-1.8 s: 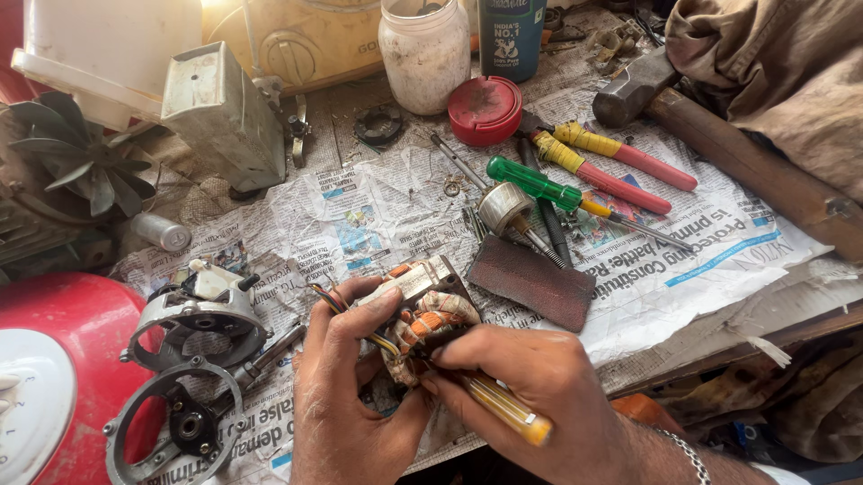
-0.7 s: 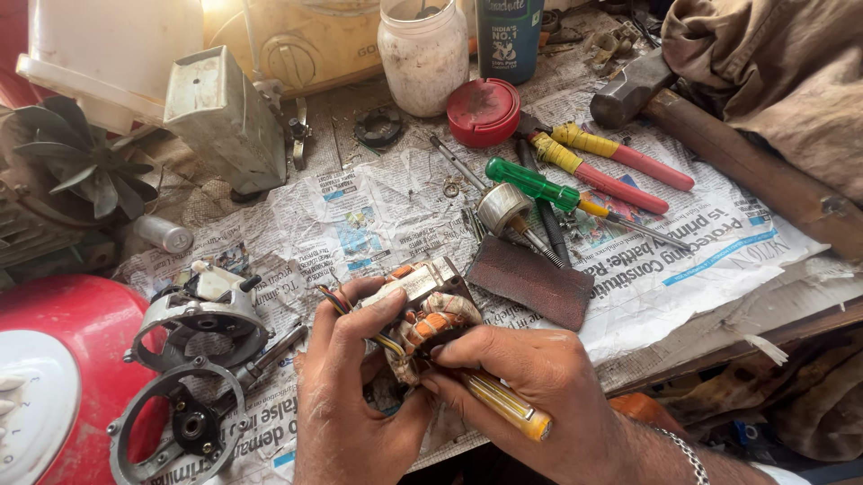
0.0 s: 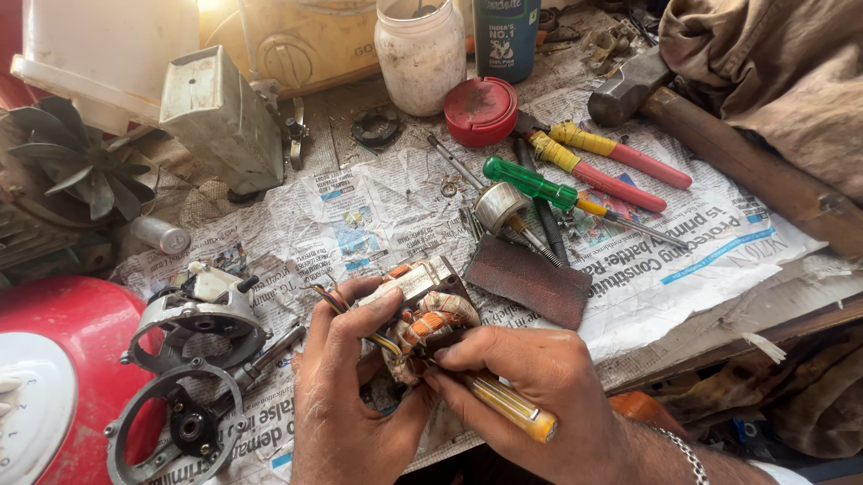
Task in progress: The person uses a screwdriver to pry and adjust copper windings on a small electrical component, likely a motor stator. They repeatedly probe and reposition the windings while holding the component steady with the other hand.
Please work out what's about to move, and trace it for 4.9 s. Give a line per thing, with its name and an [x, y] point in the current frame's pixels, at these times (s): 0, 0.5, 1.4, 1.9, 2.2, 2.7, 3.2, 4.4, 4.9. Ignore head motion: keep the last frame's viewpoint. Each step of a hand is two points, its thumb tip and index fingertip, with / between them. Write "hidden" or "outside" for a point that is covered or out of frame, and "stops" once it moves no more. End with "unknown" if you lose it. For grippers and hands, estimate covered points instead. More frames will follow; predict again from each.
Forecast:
yellow-handled screwdriver: [496, 393] [498, 390] [494, 388] [499, 391] [511, 402] [502, 393] [515, 399] [517, 400] [524, 396]
right hand: [436, 384]/[447, 359] [435, 382]/[446, 361] [439, 384]/[447, 357] [445, 385]/[453, 362] [447, 382]/[455, 361] [441, 384]/[452, 359] [458, 386]/[468, 363] stops

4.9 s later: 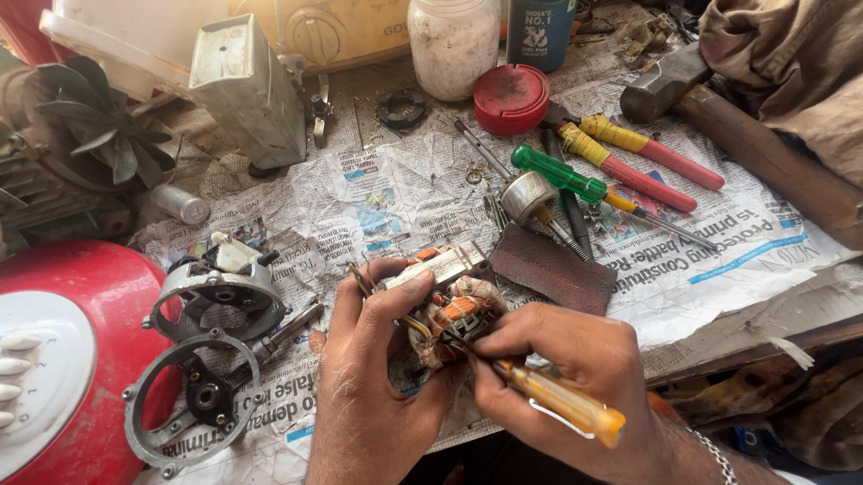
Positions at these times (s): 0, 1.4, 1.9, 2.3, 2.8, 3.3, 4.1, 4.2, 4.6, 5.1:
yellow-handled screwdriver: [541, 388] [527, 384] [527, 385] [514, 386] [515, 384] [518, 383] [539, 388] [557, 385] [529, 394] [537, 392]
left hand: [459, 365]/[429, 277] [453, 365]/[437, 280] [454, 362]/[434, 282] [454, 366]/[441, 283] [448, 367]/[440, 281] [451, 368]/[438, 278] [463, 364]/[442, 279] [468, 365]/[442, 278] [461, 371]/[447, 281] [459, 370]/[449, 280]
right hand: [474, 372]/[484, 345] [467, 370]/[474, 350] [474, 376]/[475, 349] [474, 373]/[475, 351] [474, 374]/[476, 345] [475, 375]/[476, 347] [486, 373]/[490, 354] [490, 365]/[497, 348] [478, 372]/[489, 349] [483, 372]/[493, 349]

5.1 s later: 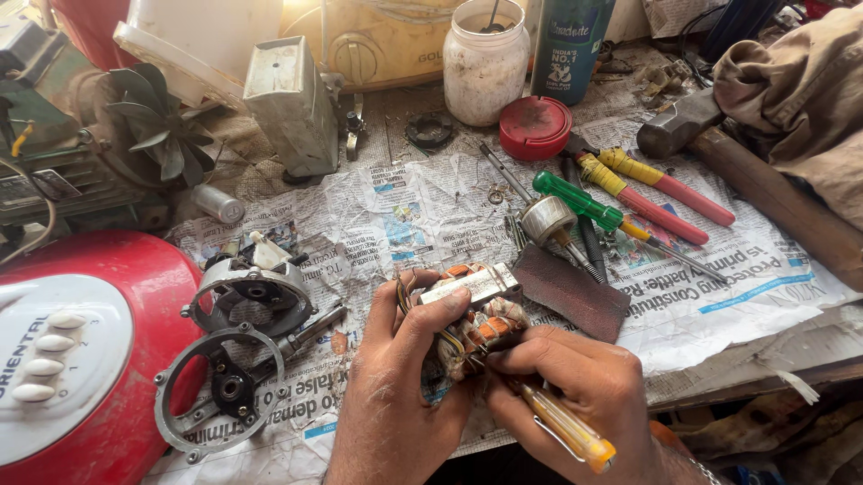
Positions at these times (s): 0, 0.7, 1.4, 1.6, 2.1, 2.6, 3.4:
small motor stator with copper windings: [476, 315] [465, 326] [459, 326] [464, 326] [476, 326] stops
yellow-handled screwdriver: [546, 410] [563, 431] [550, 431] [552, 433] [548, 433] [560, 431] [581, 432]
left hand: [469, 384]/[468, 293] [483, 385]/[441, 307] [493, 388]/[419, 306] [484, 383]/[434, 309] [479, 382]/[447, 314] [485, 379]/[452, 313] [483, 379]/[454, 312]
right hand: [493, 387]/[505, 364] [523, 406]/[559, 403] [508, 415]/[546, 403] [500, 408]/[525, 398] [495, 405]/[517, 388] [500, 401]/[525, 391] [516, 385]/[545, 379]

